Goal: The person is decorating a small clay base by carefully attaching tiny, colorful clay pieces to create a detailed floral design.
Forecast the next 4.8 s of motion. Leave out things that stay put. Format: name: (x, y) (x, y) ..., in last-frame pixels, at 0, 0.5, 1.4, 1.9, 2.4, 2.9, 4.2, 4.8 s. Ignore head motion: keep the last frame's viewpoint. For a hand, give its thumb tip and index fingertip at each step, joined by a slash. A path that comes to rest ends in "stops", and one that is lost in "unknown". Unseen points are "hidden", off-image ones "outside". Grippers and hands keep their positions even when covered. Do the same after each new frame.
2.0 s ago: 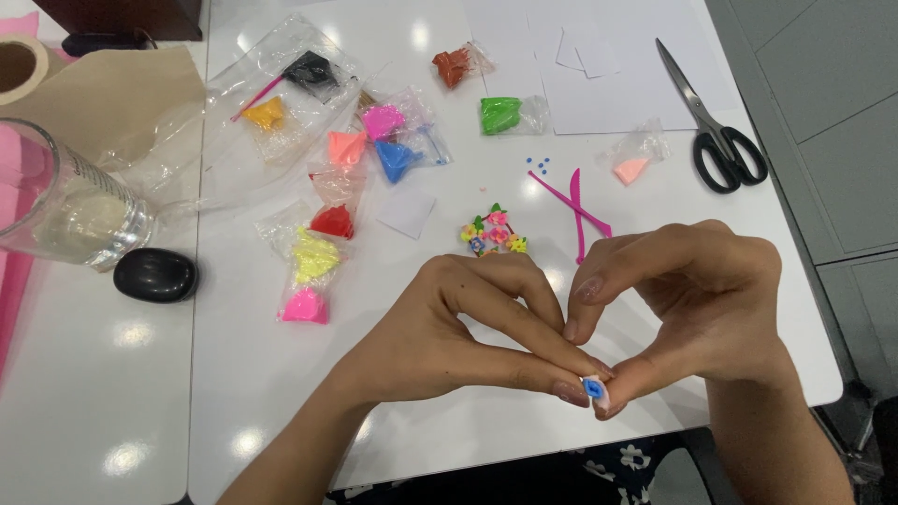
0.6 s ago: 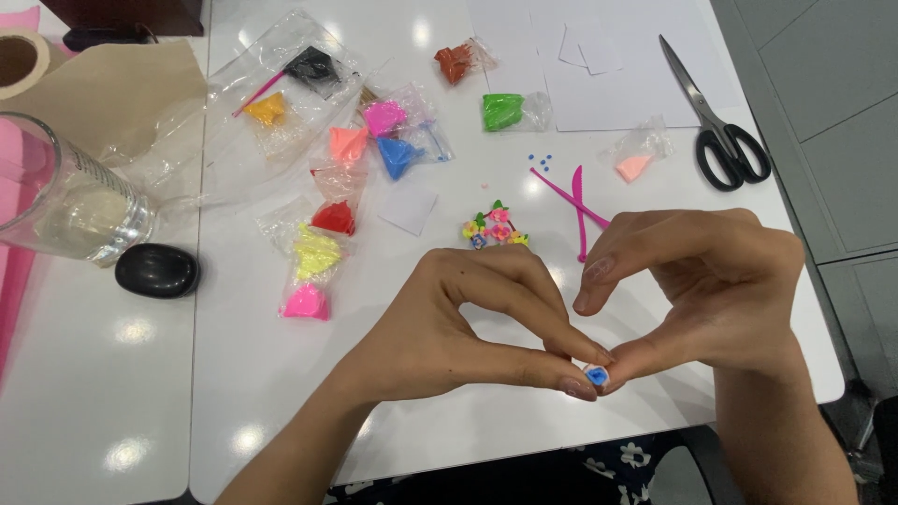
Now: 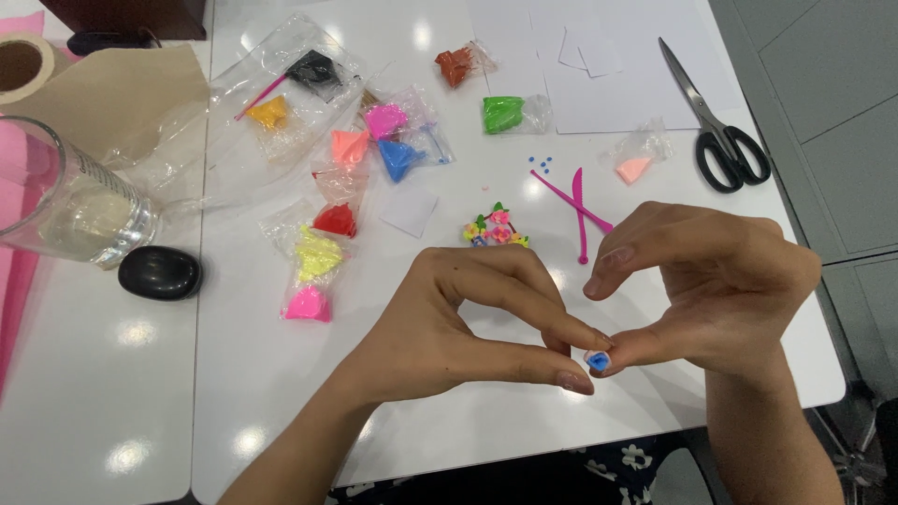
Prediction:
blue and pale pink clay flower: (598, 361) (596, 354) (589, 333) (482, 215) (449, 175) (469, 179) hidden hidden
left hand: (584, 382)/(601, 334) (583, 363)/(599, 316) (586, 343)/(588, 311) (488, 234)/(485, 208) (450, 192)/(454, 169) (471, 196)/(475, 168) (472, 222)/(477, 229) (475, 235)/(496, 210)
right hand: (593, 374)/(624, 260) (593, 358)/(627, 248) (605, 345)/(625, 222) (601, 180)/(590, 185) (491, 186)/(480, 179) (480, 176)/(486, 169) (412, 280)/(411, 279) (412, 279)/(425, 283)

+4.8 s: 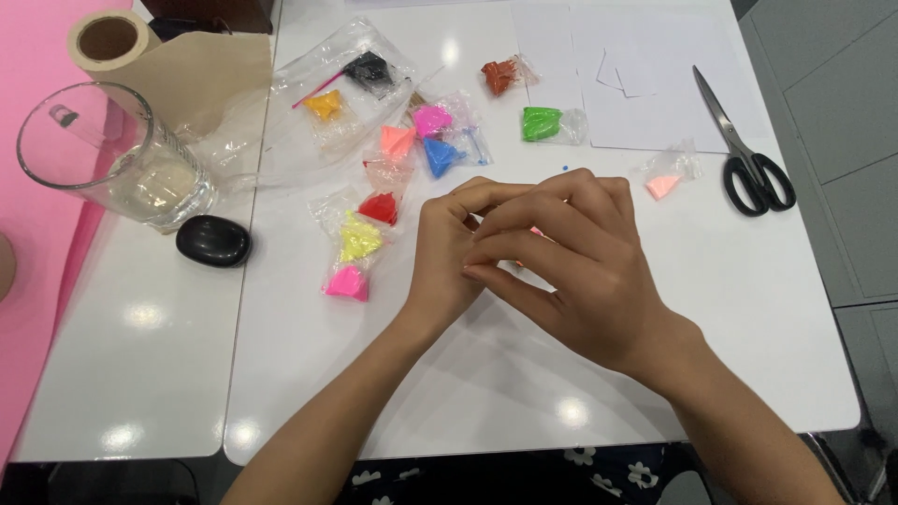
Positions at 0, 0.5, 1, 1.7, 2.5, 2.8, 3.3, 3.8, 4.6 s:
blue and pale pink clay flower: hidden hidden hidden (564, 189) (562, 206) (574, 228) (586, 239) (587, 244) (593, 243)
tiny pale pink clay piece: hidden hidden hidden (660, 166) (632, 161) (605, 213) (607, 224) (607, 227) (617, 215)
left hand: (519, 225)/(542, 202) (519, 226)/(546, 195) (549, 204)/(553, 196) (556, 201)/(562, 190) (559, 219)/(561, 202) (572, 242)/(569, 209) (584, 253)/(577, 217) (586, 254)/(574, 215) (580, 255)/(572, 227)
right hand: (468, 252)/(481, 256) (475, 237)/(480, 254) (583, 234)/(576, 212) (659, 168)/(641, 193) (686, 174)/(608, 191) (676, 274)/(599, 232) (680, 288)/(602, 239) (689, 293)/(598, 242) (711, 300)/(599, 240)

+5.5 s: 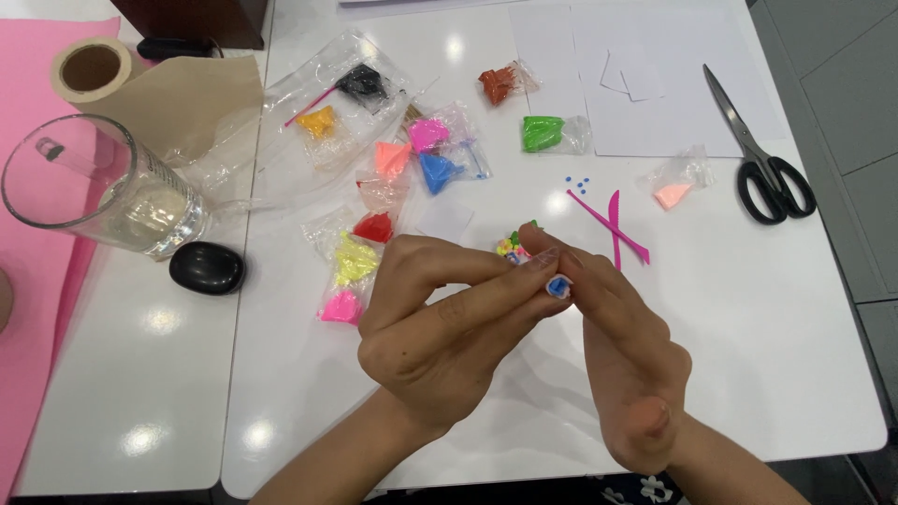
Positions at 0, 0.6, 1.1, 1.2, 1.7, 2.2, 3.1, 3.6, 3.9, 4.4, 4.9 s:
blue and pale pink clay flower: (558, 286) (551, 268) (548, 253) (547, 252) (530, 214) (521, 202) (547, 219) (537, 219) (534, 219) (531, 203) (537, 201)
tiny blue clay ball: (582, 191) (582, 191) (582, 191) (582, 191) (582, 191) hidden hidden hidden (500, 296) (558, 249) (615, 204)
left hand: (552, 291)/(539, 271) (549, 268)/(533, 259) (543, 256)/(531, 235) (544, 256)/(529, 233) (529, 229)/(528, 204) (514, 215)/(538, 202) (553, 237)/(545, 214) (526, 214)/(524, 221) (524, 215)/(521, 222) (527, 211)/(522, 209) (532, 213)/(534, 204)
right hand: (661, 411)/(568, 274) (645, 382)/(553, 248) (681, 356)/(556, 241) (688, 348)/(554, 239) (637, 181)/(629, 164) (590, 191)/(595, 186) (623, 222)/(615, 217) (504, 306)/(502, 310) (495, 309)/(507, 289) (617, 257)/(591, 261) (614, 206)/(610, 194)

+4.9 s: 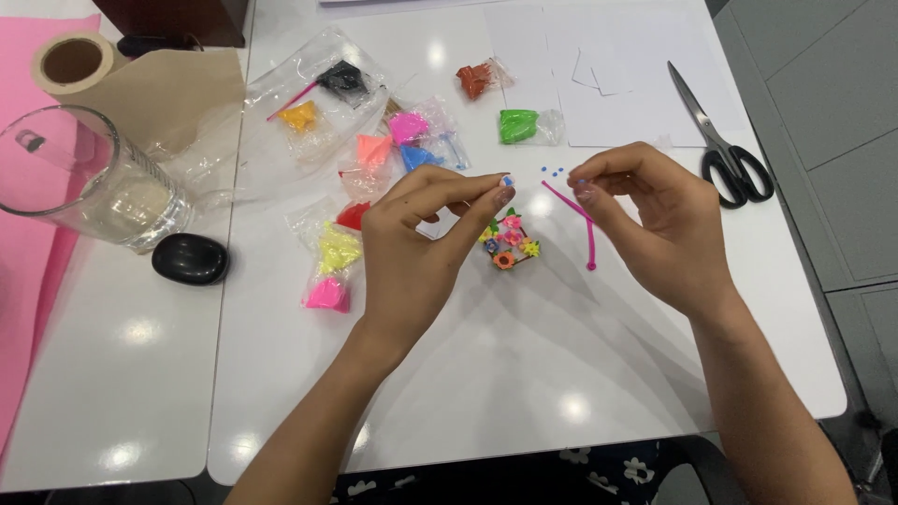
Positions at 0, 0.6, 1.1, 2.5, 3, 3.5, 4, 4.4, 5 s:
blue and pale pink clay flower: (508, 182) (508, 186) (512, 190) (540, 204) (544, 233) (543, 241) (557, 256) (561, 264) (555, 258)
tiny blue clay ball: (581, 184) hidden hidden (563, 208) (571, 219) (557, 239) (562, 245) (564, 253) hidden
left hand: (504, 193)/(506, 185) (503, 200)/(505, 189) (510, 203)/(510, 191) (534, 216)/(537, 205) (538, 237)/(538, 215) (536, 247)/(537, 222) (551, 256)/(544, 234) (562, 265)/(554, 223) (551, 253)/(541, 234)
right hand: (582, 188)/(578, 176) (582, 186)/(568, 205) (564, 205)/(566, 196) (602, 210)/(559, 212) (659, 269)/(575, 223) (652, 300)/(558, 243) (676, 317)/(568, 255) (686, 320)/(571, 260) (679, 328)/(565, 258)

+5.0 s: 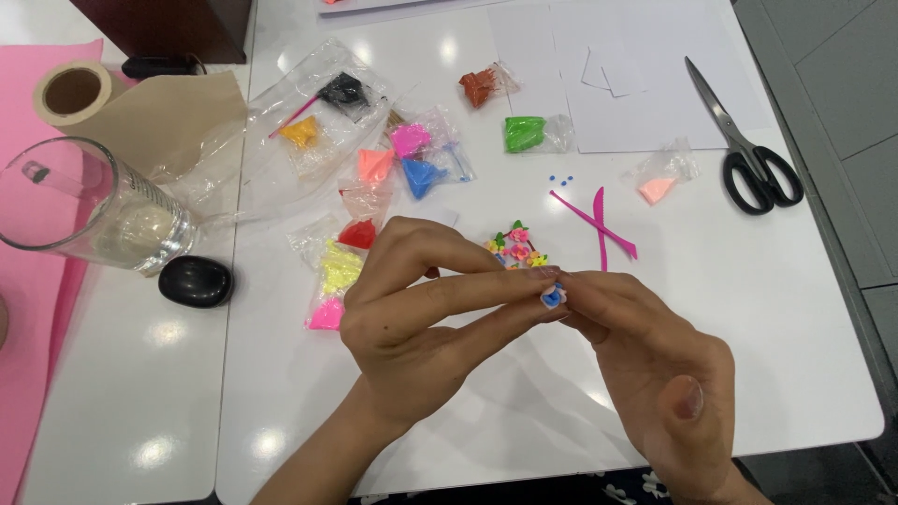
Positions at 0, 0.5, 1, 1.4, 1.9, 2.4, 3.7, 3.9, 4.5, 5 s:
blue and pale pink clay flower: (553, 296) (563, 283) (552, 282) (545, 278) (518, 244) (535, 257) (533, 233) (534, 233) (531, 229) (531, 226)
left hand: (549, 289)/(536, 273) (545, 288)/(545, 264) (546, 280)/(538, 257) (538, 274)/(527, 254) (522, 261)/(513, 237) (534, 271)/(528, 247) (530, 244)/(533, 239) (533, 248)/(535, 240) (528, 241)/(534, 231) (526, 239)/(533, 228)
right hand: (688, 385)/(567, 289) (694, 366)/(576, 276) (691, 370)/(563, 270) (675, 370)/(546, 266) (635, 161)/(630, 145) (577, 179)/(573, 181) (595, 289)/(580, 311) (599, 284)/(580, 303) (569, 211)/(555, 235) (585, 200)/(571, 213)

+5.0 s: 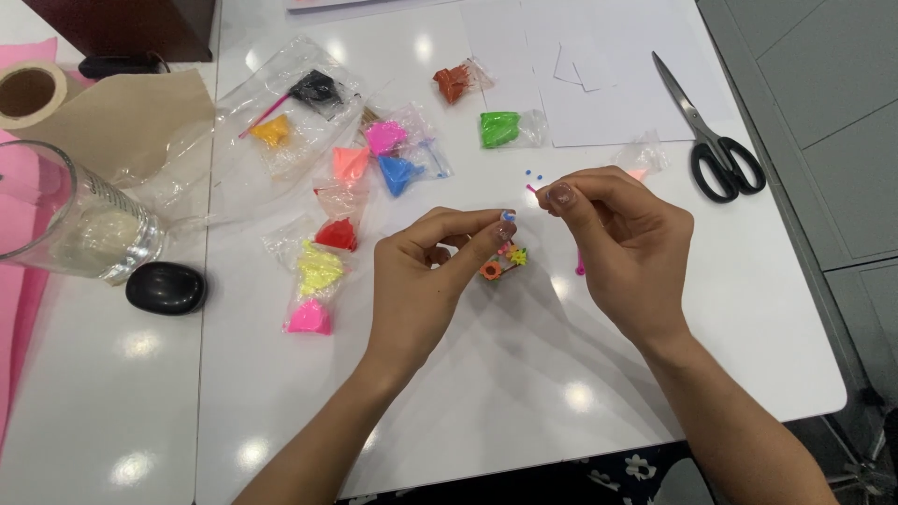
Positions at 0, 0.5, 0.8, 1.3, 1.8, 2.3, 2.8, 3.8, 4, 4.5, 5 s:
blue and pale pink clay flower: (508, 216) (512, 218) (511, 218) (513, 257) (522, 271) (521, 283) (527, 288) (527, 283) stops
tiny blue clay ball: hidden hidden (543, 195) (535, 216) (521, 247) (521, 262) (519, 271) (522, 270) hidden hidden hidden
left hand: (503, 229)/(510, 218) (509, 232)/(512, 221) (508, 230)/(511, 220) (504, 260)/(491, 242) (514, 275)/(501, 255) (511, 284)/(500, 267) (513, 290)/(498, 272) (504, 283)/(504, 268) (511, 284)/(511, 270) (527, 283)/(517, 258) (529, 283)/(508, 264)
right hand: (559, 188)/(547, 202) (551, 193)/(537, 201) (568, 185)/(536, 196) (648, 305)/(537, 220) (637, 361)/(540, 258) (641, 397)/(546, 270) (648, 416)/(548, 276) (653, 417)/(549, 278) (665, 416)/(555, 270) (665, 405)/(545, 274) (661, 395)/(535, 256)

